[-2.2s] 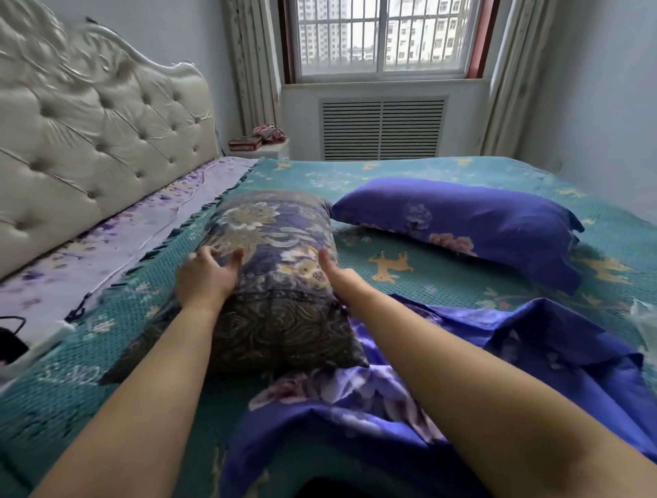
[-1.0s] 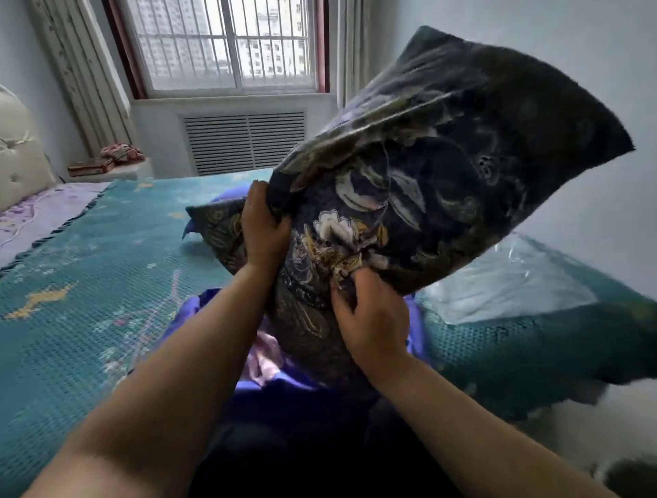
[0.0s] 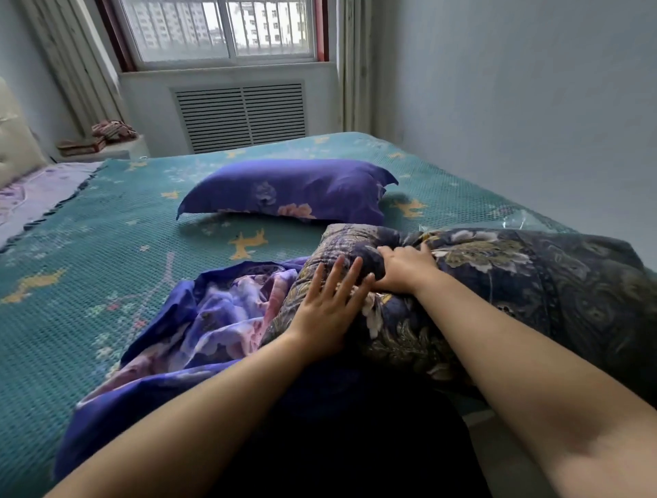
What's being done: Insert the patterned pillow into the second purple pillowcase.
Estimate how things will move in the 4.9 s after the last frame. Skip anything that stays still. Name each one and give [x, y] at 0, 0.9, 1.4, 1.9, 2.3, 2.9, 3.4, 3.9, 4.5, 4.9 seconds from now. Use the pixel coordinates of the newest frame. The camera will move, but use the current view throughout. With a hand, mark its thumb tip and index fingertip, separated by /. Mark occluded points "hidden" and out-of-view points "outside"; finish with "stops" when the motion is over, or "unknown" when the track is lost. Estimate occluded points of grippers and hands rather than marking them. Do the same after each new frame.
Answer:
dark patterned pillow: [477, 287] [475, 276] [496, 294] [484, 289] [470, 283] [455, 281] [449, 281] [446, 283] [423, 281] [430, 276]
purple floral pillowcase: [221, 329] [221, 329] [221, 329] [221, 329] [237, 340] [217, 327] [183, 344] [188, 375] [170, 334] [143, 267]
left hand: [350, 320]/[363, 275] [358, 305]/[369, 281] [380, 285]/[375, 273] [291, 249]/[283, 249] [260, 313]/[263, 307] [266, 334]/[270, 331] [293, 287]/[260, 288] [223, 333]/[222, 315] [233, 219]/[232, 208] [323, 257]/[340, 242]
right hand: [361, 281]/[381, 248] [369, 242]/[380, 250] [363, 326]/[396, 263] [387, 283]/[392, 264] [366, 253]/[385, 220] [356, 268]/[375, 241] [344, 263]/[352, 236] [333, 296]/[332, 252] [303, 330]/[276, 276] [315, 301]/[315, 255]

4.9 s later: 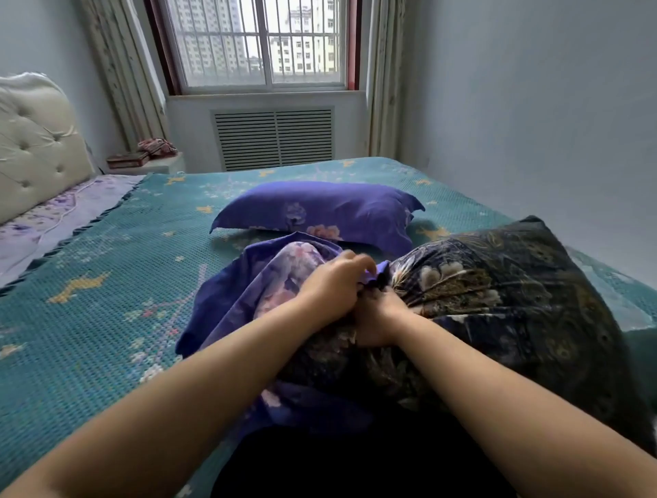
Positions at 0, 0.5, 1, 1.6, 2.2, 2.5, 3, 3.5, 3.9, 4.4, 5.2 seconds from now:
dark patterned pillow: [462, 308] [456, 309] [450, 312] [447, 313] [458, 317] [461, 317] [415, 163] [287, 266] [288, 272] [283, 269] [287, 272]
purple floral pillowcase: [265, 298] [264, 304] [257, 321] [262, 344] [271, 340] [283, 320] [336, 295] [292, 326] [292, 326] [285, 330] [291, 334]
left hand: [356, 282]/[374, 269] [359, 275]/[358, 281] [329, 333]/[294, 341] [329, 324]/[346, 319] [301, 382]/[316, 337] [297, 318]/[308, 310] [280, 261]/[295, 270] [218, 322]/[236, 329] [197, 326]/[202, 335] [270, 336]/[240, 316] [251, 324]/[235, 341]
right hand: [343, 324]/[346, 278] [336, 325]/[337, 279] [338, 339]/[342, 297] [341, 307]/[329, 303] [390, 309]/[383, 356] [402, 334]/[367, 350] [356, 189]/[355, 183] [326, 307]/[330, 286] [378, 289]/[404, 313] [380, 286]/[397, 259] [366, 285]/[375, 296]

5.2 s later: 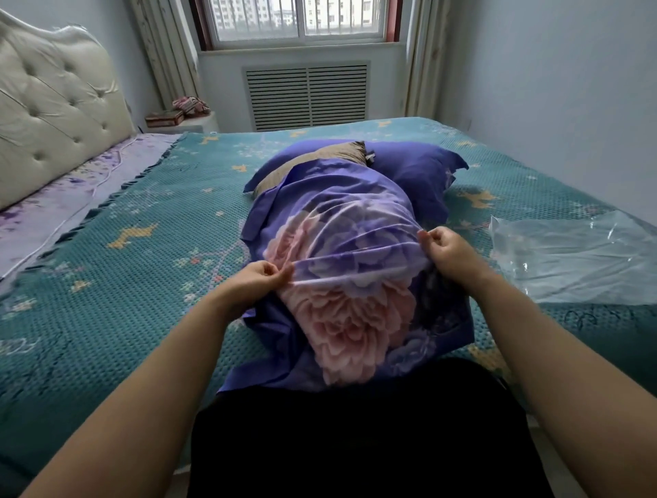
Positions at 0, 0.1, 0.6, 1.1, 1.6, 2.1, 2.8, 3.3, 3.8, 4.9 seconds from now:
dark patterned pillow: [334, 221] [334, 221] [331, 214] [325, 212] [327, 218] [327, 219] [327, 225] [327, 225] [327, 225] [317, 226]
purple floral pillowcase: [344, 272] [347, 270] [333, 263] [333, 272] [334, 278] [327, 271] [338, 287] [340, 277] [335, 284] [320, 291]
left hand: [300, 266]/[283, 282] [290, 300]/[269, 299] [263, 256]/[274, 256] [269, 238]/[272, 241] [264, 276]/[257, 285] [235, 281]/[222, 302] [287, 294]/[269, 288] [286, 270]/[268, 270] [256, 258]/[248, 261] [243, 307]/[252, 319]
right hand: [412, 236]/[420, 247] [403, 269]/[417, 266] [393, 231]/[384, 228] [383, 222]/[383, 227] [393, 248]/[406, 262] [395, 244]/[384, 241] [384, 284]/[389, 269] [390, 235]/[400, 239] [413, 280]/[420, 282] [377, 268]/[372, 266]

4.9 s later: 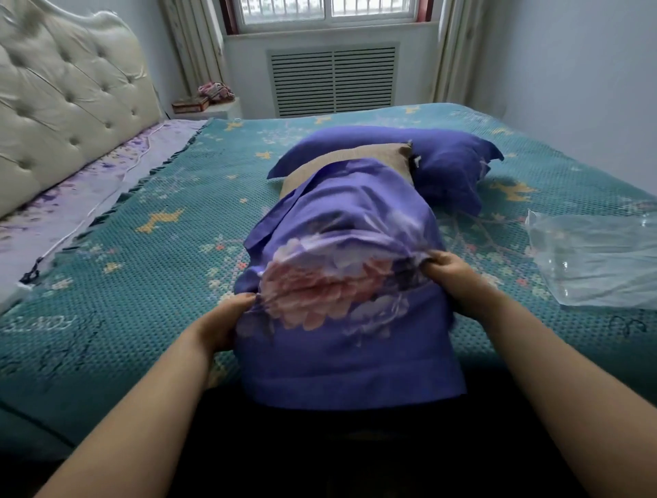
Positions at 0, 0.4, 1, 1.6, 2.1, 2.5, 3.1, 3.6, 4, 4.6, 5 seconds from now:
dark patterned pillow: [347, 216] [348, 211] [354, 217] [393, 149] [347, 197] [335, 204] [330, 190] [329, 199] [328, 193] [328, 193] [323, 192]
purple floral pillowcase: [347, 282] [351, 268] [361, 278] [383, 240] [372, 259] [351, 276] [334, 258] [339, 282] [331, 277] [327, 267] [329, 266]
left hand: [269, 295]/[278, 308] [273, 254]/[281, 247] [308, 248]/[293, 242] [327, 218]/[356, 235] [296, 254]/[307, 270] [286, 271]/[280, 268] [253, 263]/[256, 257] [254, 282]/[255, 274] [224, 250]/[221, 239] [338, 212]/[336, 208] [358, 244]/[336, 214]
right hand: [408, 261]/[403, 259] [412, 239]/[410, 224] [409, 244]/[444, 255] [387, 168]/[396, 179] [290, 233]/[285, 231] [457, 233]/[419, 252] [400, 253]/[398, 218] [429, 255]/[419, 255] [409, 236]/[398, 217] [369, 242]/[370, 244] [384, 223]/[380, 223]

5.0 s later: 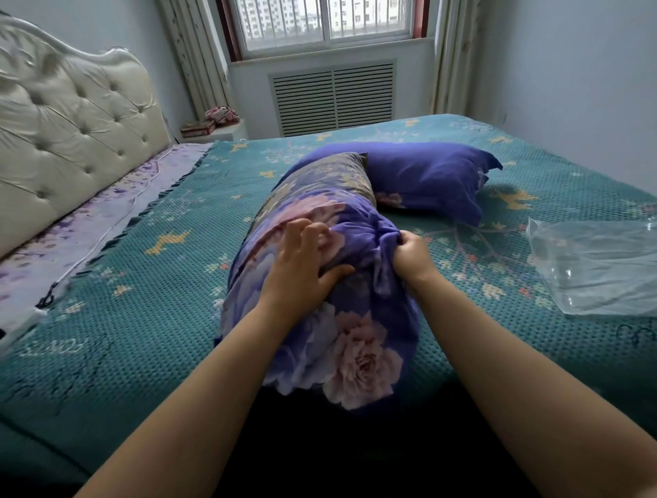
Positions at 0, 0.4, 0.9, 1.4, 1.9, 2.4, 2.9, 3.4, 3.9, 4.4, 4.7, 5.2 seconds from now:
dark patterned pillow: [313, 216] [324, 224] [324, 224] [324, 224] [324, 224] [324, 224] [316, 226] [322, 227] [323, 230] stops
purple floral pillowcase: [323, 287] [328, 304] [337, 305] [338, 305] [342, 300] [339, 297] [331, 306] [336, 310] [337, 310] [340, 322] [334, 313] [340, 313]
left hand: [349, 265]/[327, 237] [361, 242]/[345, 243] [329, 311]/[320, 292] [327, 259]/[322, 260] [294, 278]/[302, 266] [302, 289]/[297, 285] [271, 274]/[268, 294] [284, 273]/[281, 281] [284, 274]/[275, 289] [293, 276]/[290, 287] [293, 277]/[295, 290] [286, 294]/[282, 294]
right hand: [377, 242]/[373, 242] [377, 288]/[394, 264] [405, 269]/[427, 271] [372, 305]/[387, 293] [416, 227]/[420, 232] [426, 247]/[420, 245] [373, 251]/[389, 267] [427, 260]/[419, 256] [389, 240]/[413, 256] [427, 286]/[431, 291] [401, 269]/[396, 279] [403, 271]/[409, 268]

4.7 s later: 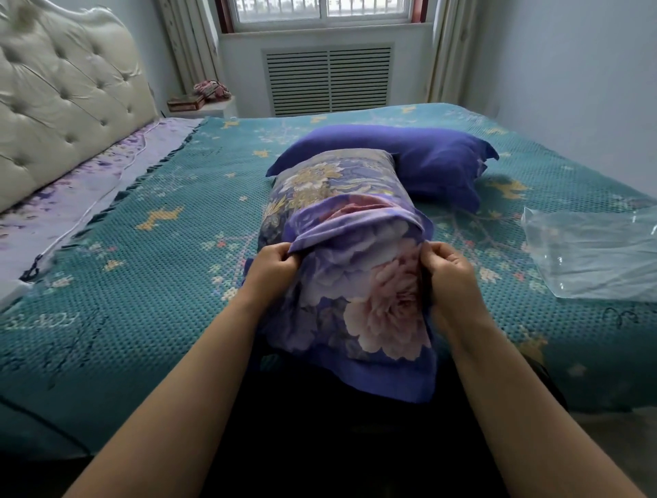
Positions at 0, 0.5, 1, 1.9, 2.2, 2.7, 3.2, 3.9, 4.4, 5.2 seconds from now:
dark patterned pillow: [339, 205] [342, 207] [341, 211] [345, 212] [345, 212] [347, 214] [380, 152] [393, 198] [394, 198] [373, 203]
purple floral pillowcase: [347, 287] [351, 288] [356, 290] [350, 295] [355, 296] [350, 294] [408, 233] [395, 254] [389, 256] [441, 256]
left hand: [304, 252]/[305, 265] [298, 268]/[293, 268] [305, 252]/[299, 263] [263, 259]/[252, 272] [334, 258]/[302, 236] [326, 271]/[297, 245] [368, 245]/[391, 252] [353, 275]/[329, 242] [323, 240]/[321, 253] [402, 270]/[400, 269]
right hand: [416, 246]/[412, 255] [416, 249]/[421, 246] [410, 232]/[415, 245] [416, 262]/[425, 265] [427, 262]/[427, 271] [418, 227]/[434, 258] [370, 139]/[384, 148] [402, 276]/[404, 245] [370, 225]/[378, 223] [456, 228]/[473, 214]

